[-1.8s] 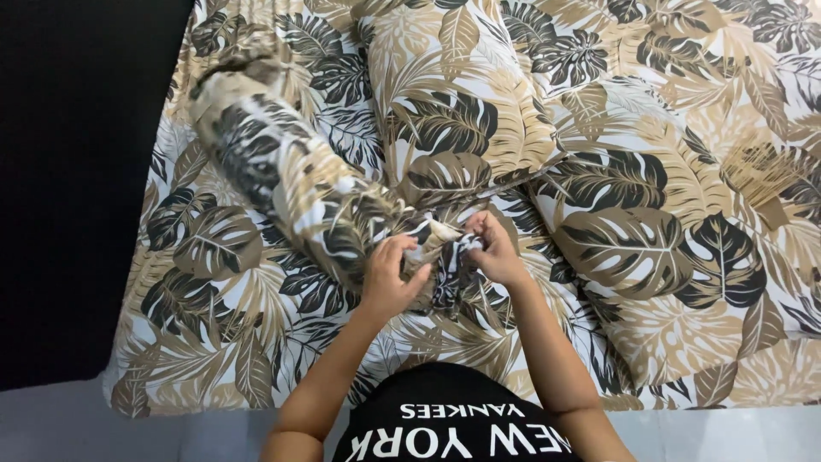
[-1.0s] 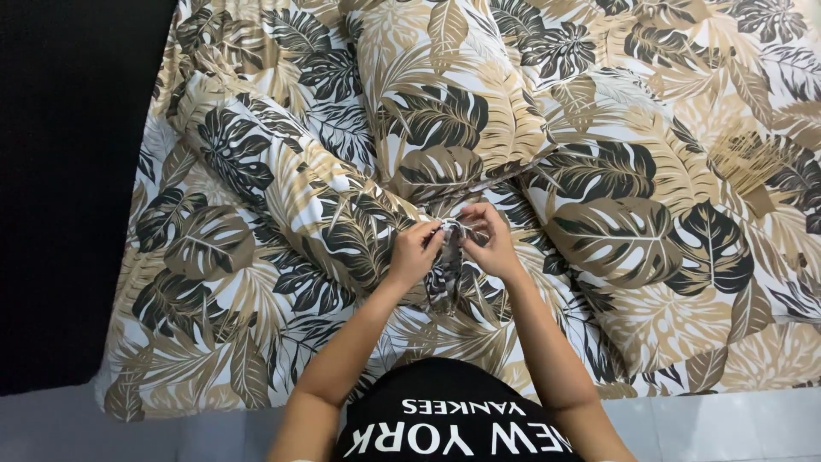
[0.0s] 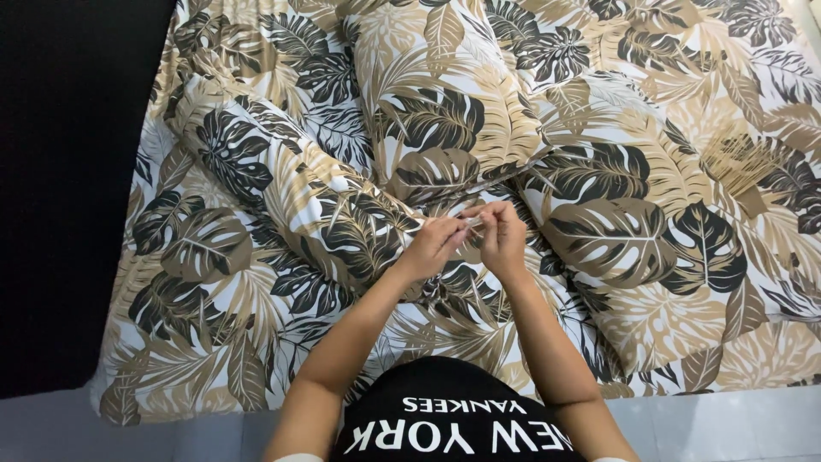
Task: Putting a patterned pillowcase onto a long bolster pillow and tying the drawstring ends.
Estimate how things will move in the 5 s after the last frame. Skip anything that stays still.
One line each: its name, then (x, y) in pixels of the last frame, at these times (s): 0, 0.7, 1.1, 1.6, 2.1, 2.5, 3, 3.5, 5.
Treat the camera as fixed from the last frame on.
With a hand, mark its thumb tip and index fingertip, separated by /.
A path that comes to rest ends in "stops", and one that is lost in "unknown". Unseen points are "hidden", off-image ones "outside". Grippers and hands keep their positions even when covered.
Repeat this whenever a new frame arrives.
left hand: (464, 232)/(466, 235) (460, 262)/(453, 267) (454, 271)/(448, 269) (451, 269)/(447, 265) (455, 254)/(452, 257) (453, 250)/(454, 257) (443, 240)/(446, 247) (445, 239)/(448, 242) (434, 233)/(440, 237)
right hand: (482, 211)/(481, 218) (584, 192)/(577, 194) (614, 200)/(604, 206) (624, 197)/(617, 206) (540, 144)/(535, 150) (503, 133)/(500, 138) (465, 230)/(462, 250) (461, 235)/(441, 255) (493, 224)/(481, 227)

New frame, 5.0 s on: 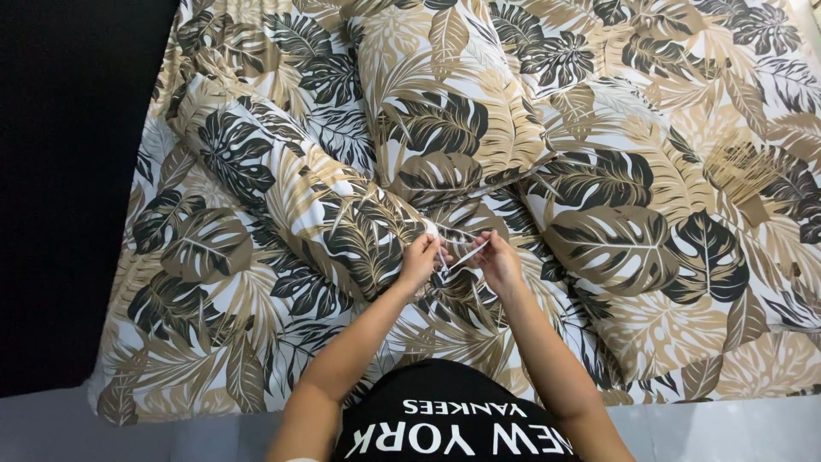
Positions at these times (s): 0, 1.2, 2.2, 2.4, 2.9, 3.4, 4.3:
left hand: (436, 237)/(442, 241) (462, 271)/(447, 278) (460, 257)/(444, 277) (458, 253)/(451, 271) (453, 249)/(445, 269) (457, 253)/(447, 271) (456, 256)/(453, 265)
right hand: (495, 228)/(483, 232) (456, 220)/(452, 234) (463, 235)/(451, 248) (462, 240)/(449, 251) (456, 260)/(451, 259) (454, 271)/(454, 261) (464, 261)/(465, 258)

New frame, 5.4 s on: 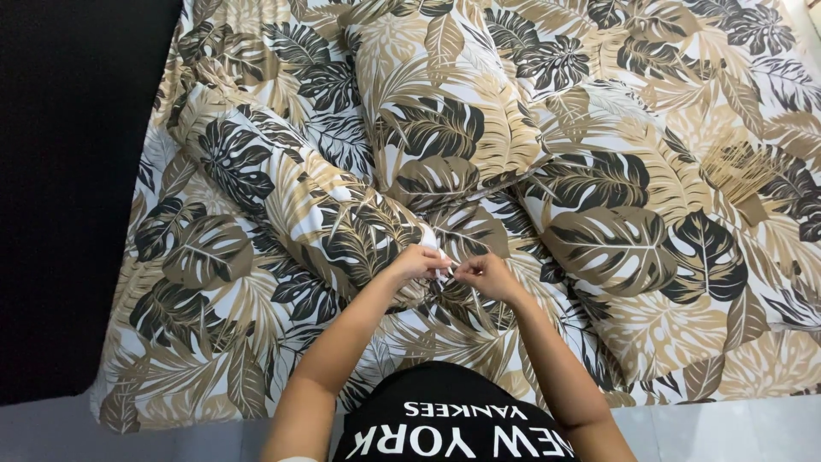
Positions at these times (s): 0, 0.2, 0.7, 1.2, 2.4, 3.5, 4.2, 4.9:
left hand: (451, 262)/(447, 263) (452, 265)/(448, 262) (442, 270)/(446, 264) (444, 263)/(446, 266) (440, 256)/(434, 262) (434, 256)/(436, 260) stops
right hand: (453, 280)/(452, 275) (454, 283)/(451, 278) (463, 284)/(460, 274) (468, 260)/(462, 251) (444, 263)/(441, 254) (443, 263)/(438, 258) (457, 246)/(455, 247) (460, 242)/(458, 244)

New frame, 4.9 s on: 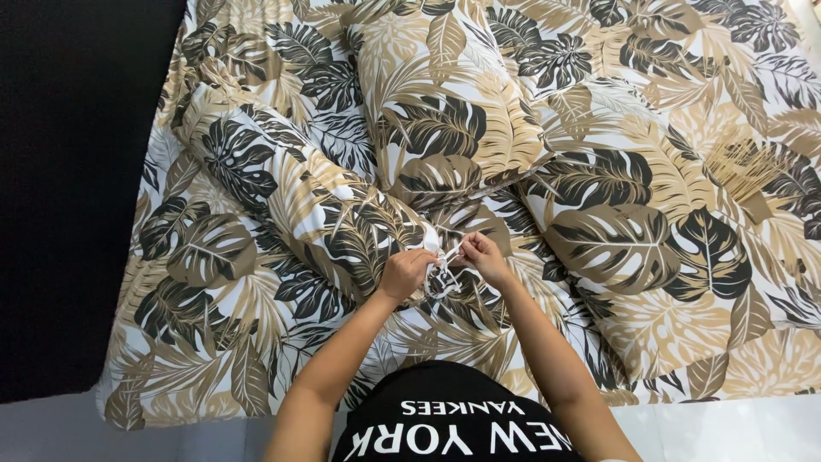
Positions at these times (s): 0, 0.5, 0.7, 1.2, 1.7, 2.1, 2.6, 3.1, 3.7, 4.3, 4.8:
left hand: (431, 256)/(436, 262) (431, 256)/(436, 262) (431, 258)/(436, 265) (430, 263)/(436, 268) (430, 272)/(434, 279) (425, 275)/(429, 282) (422, 277)/(426, 285) (425, 276)/(427, 285) (426, 280)/(427, 290) (423, 279)/(427, 289) (417, 256)/(420, 264)

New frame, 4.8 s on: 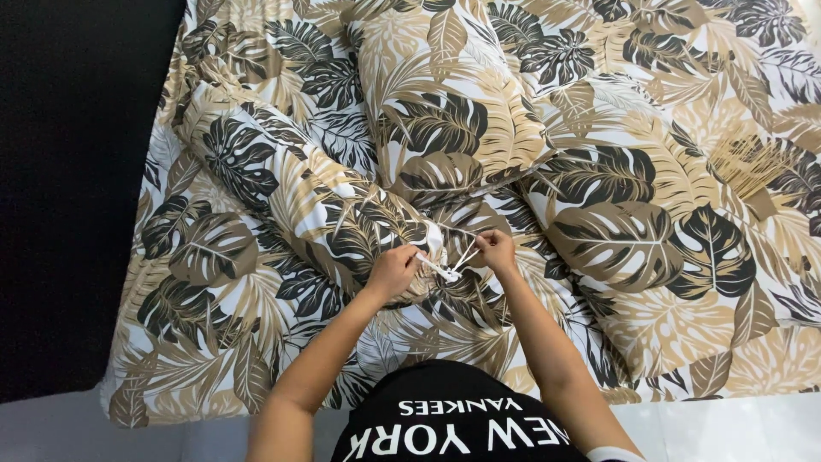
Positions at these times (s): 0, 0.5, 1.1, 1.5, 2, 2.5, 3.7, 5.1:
leaf-patterned bolster pillow with drawstring cover: (313, 200) (312, 201) (310, 198) (312, 200) (311, 197) (312, 198) (387, 222) (441, 266)
left hand: (418, 256)/(421, 264) (425, 237)/(426, 248) (423, 229)/(435, 236) (367, 206)/(361, 199) (335, 204)/(292, 199) (337, 207)/(296, 202) (255, 209)/(277, 232) (309, 240)/(308, 263)
right hand: (474, 237)/(477, 234) (482, 228)/(487, 224) (461, 229)/(464, 220) (447, 221)/(459, 212) (369, 292)/(392, 238) (377, 293)/(384, 247) (527, 281)/(524, 249) (527, 231)/(542, 233)

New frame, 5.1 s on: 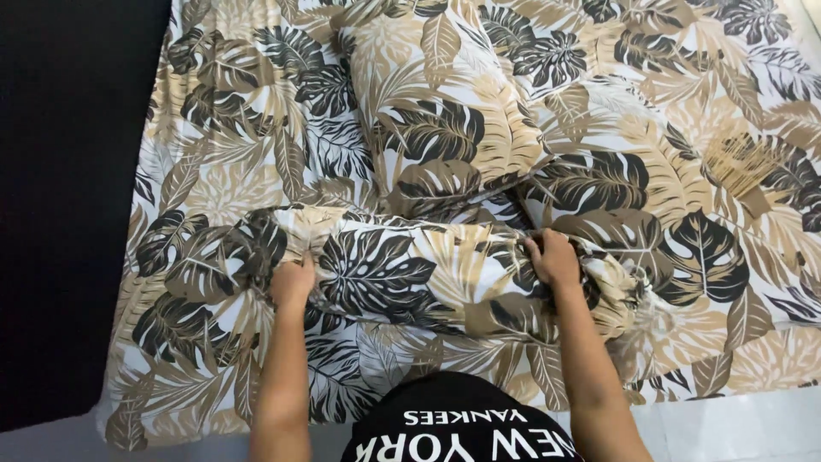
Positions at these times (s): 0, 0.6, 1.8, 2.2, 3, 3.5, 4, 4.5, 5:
leaf-patterned bolster pillow with drawstring cover: (439, 276) (438, 280) (445, 284) (443, 286) (424, 247) (425, 265) (424, 268) (412, 272) (416, 270)
left hand: (304, 253)/(304, 277) (402, 262)/(378, 232) (298, 222)/(276, 226) (333, 221)/(317, 226) (260, 259)/(250, 277) (394, 247)/(382, 218) (364, 236)/(343, 220) (190, 295)/(168, 316) (399, 244)/(384, 227)
right hand: (524, 238)/(539, 239) (416, 276)/(435, 234) (550, 238)/(576, 257) (506, 234)/(527, 246) (535, 267)/(552, 277) (413, 248)/(417, 222) (437, 260)/(455, 228) (555, 247)/(586, 228) (432, 255)/(439, 236)

